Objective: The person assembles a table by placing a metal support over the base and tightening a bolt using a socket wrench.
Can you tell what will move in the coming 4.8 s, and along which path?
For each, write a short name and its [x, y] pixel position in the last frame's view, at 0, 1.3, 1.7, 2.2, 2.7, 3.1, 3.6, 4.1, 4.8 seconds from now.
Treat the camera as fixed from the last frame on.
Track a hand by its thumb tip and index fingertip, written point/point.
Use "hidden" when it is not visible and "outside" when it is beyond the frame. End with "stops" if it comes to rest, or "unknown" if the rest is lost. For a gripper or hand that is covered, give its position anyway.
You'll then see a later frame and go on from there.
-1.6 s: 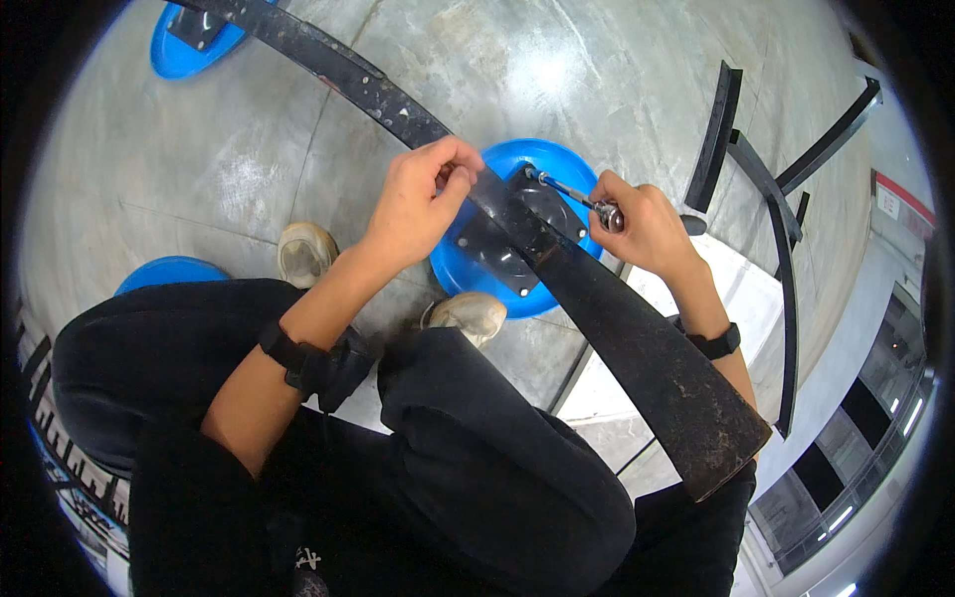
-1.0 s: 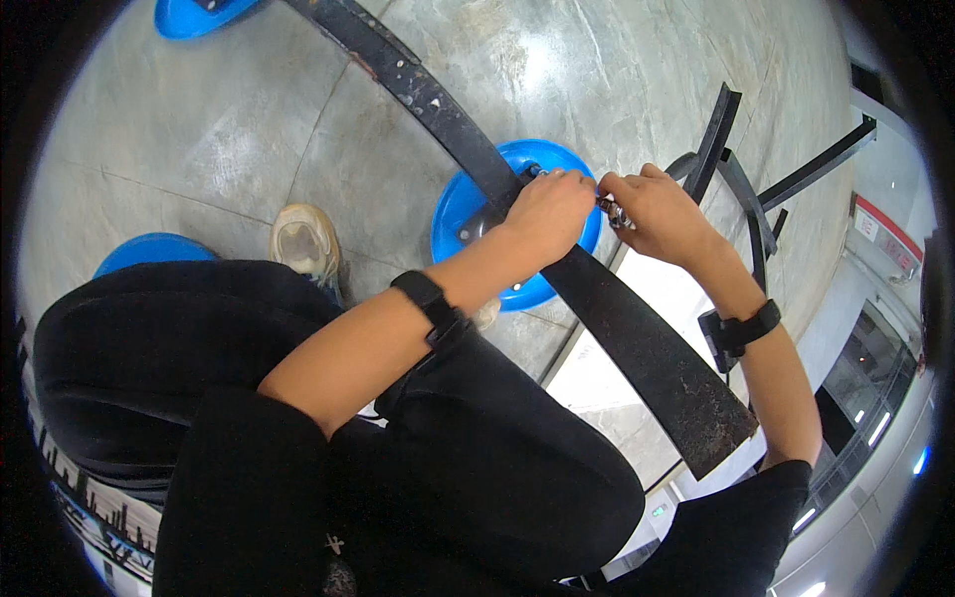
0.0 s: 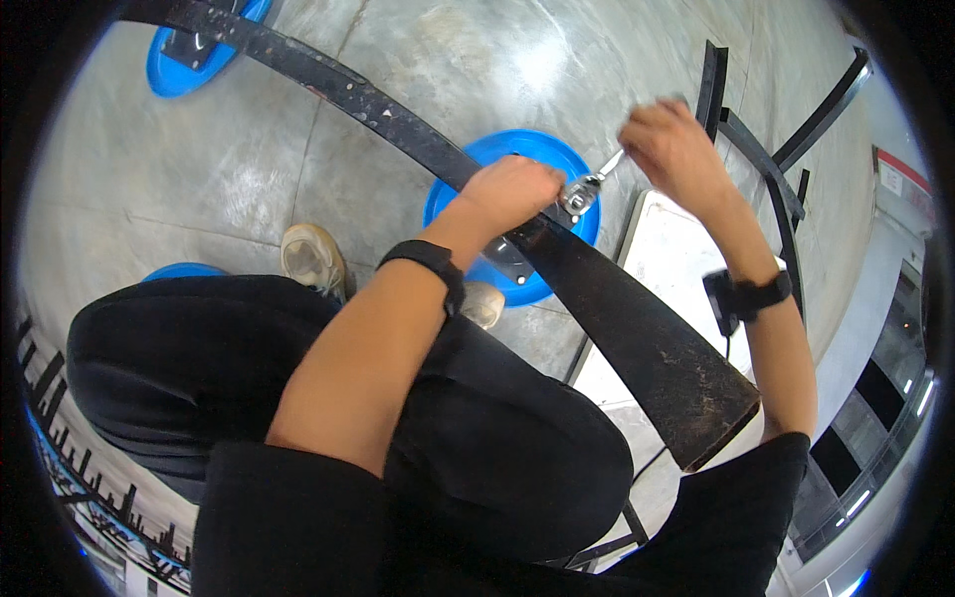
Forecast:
ratchet socket wrench with black grip: [591, 185] [580, 195] [585, 184] [600, 192] [605, 191] [599, 146] [601, 199] [603, 198] [610, 190]
left hand: [545, 199]/[545, 194] [544, 188]/[531, 185] [552, 198]/[542, 194] [554, 197]/[553, 191] [558, 193]/[554, 199] stops
right hand: [636, 156]/[630, 155] [615, 245]/[615, 235] [591, 161]/[565, 152] [570, 217]/[592, 216] [605, 210]/[611, 200] [596, 180]/[592, 169] [604, 206]/[603, 200] [591, 228]/[598, 220] [594, 211]/[603, 206]

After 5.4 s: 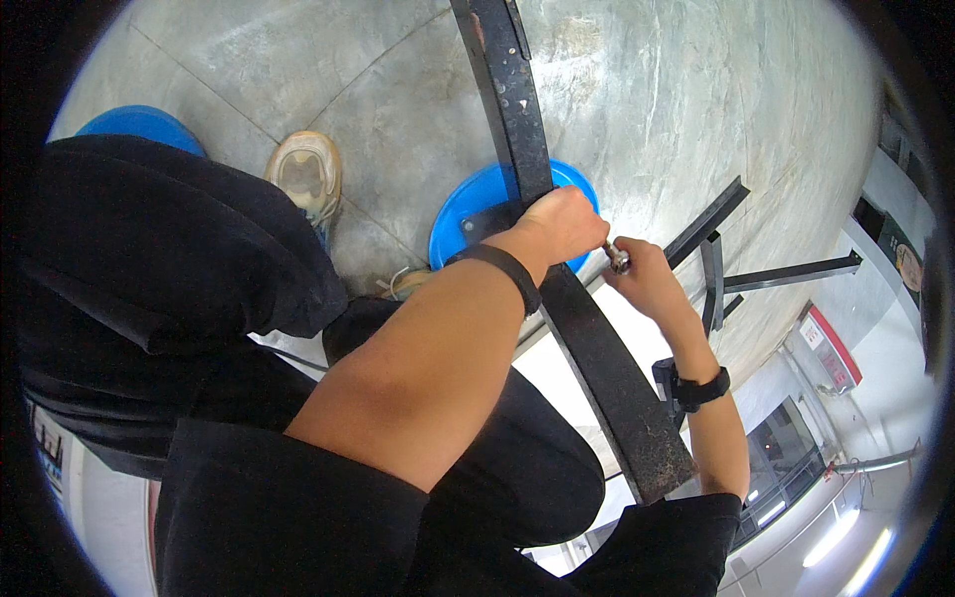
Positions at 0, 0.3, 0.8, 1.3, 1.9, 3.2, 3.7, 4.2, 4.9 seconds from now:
ratchet socket wrench with black grip: [618, 258] [620, 252] [613, 261] [615, 254] [611, 259] [601, 241] [628, 164] [630, 195] [631, 241]
left hand: [577, 236]/[579, 231] [577, 236]/[575, 234] [574, 237]/[571, 236] [575, 236]/[575, 232] [575, 239]/[574, 234] [560, 220]/[563, 215] [612, 174]/[618, 159] [603, 226]/[614, 210] [625, 261]/[626, 249]
right hand: [607, 267]/[620, 268] [605, 256]/[613, 259] [609, 256]/[615, 254] [613, 254]/[616, 252] [611, 263]/[616, 255] [637, 253]/[638, 251] [660, 175]/[663, 176] [660, 180]/[672, 174] [677, 209]/[682, 180]

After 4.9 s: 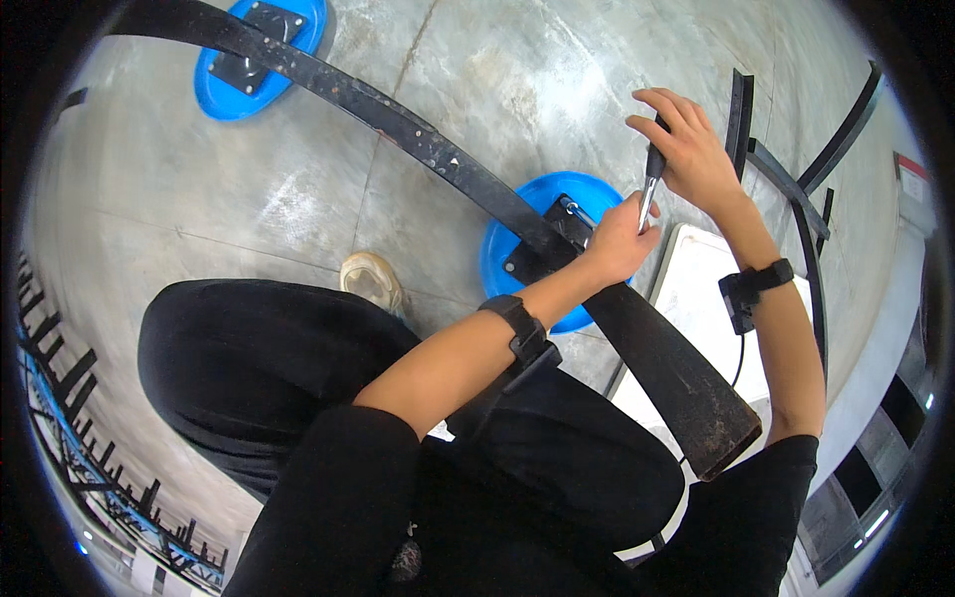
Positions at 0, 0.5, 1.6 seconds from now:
ratchet socket wrench with black grip: [645, 209] [656, 181] [634, 168]
left hand: [656, 230]/[651, 218] [651, 229]/[638, 192] [625, 213]/[631, 187]
right hand: [665, 150]/[640, 122] [661, 131]/[659, 122] [713, 243]/[731, 210]

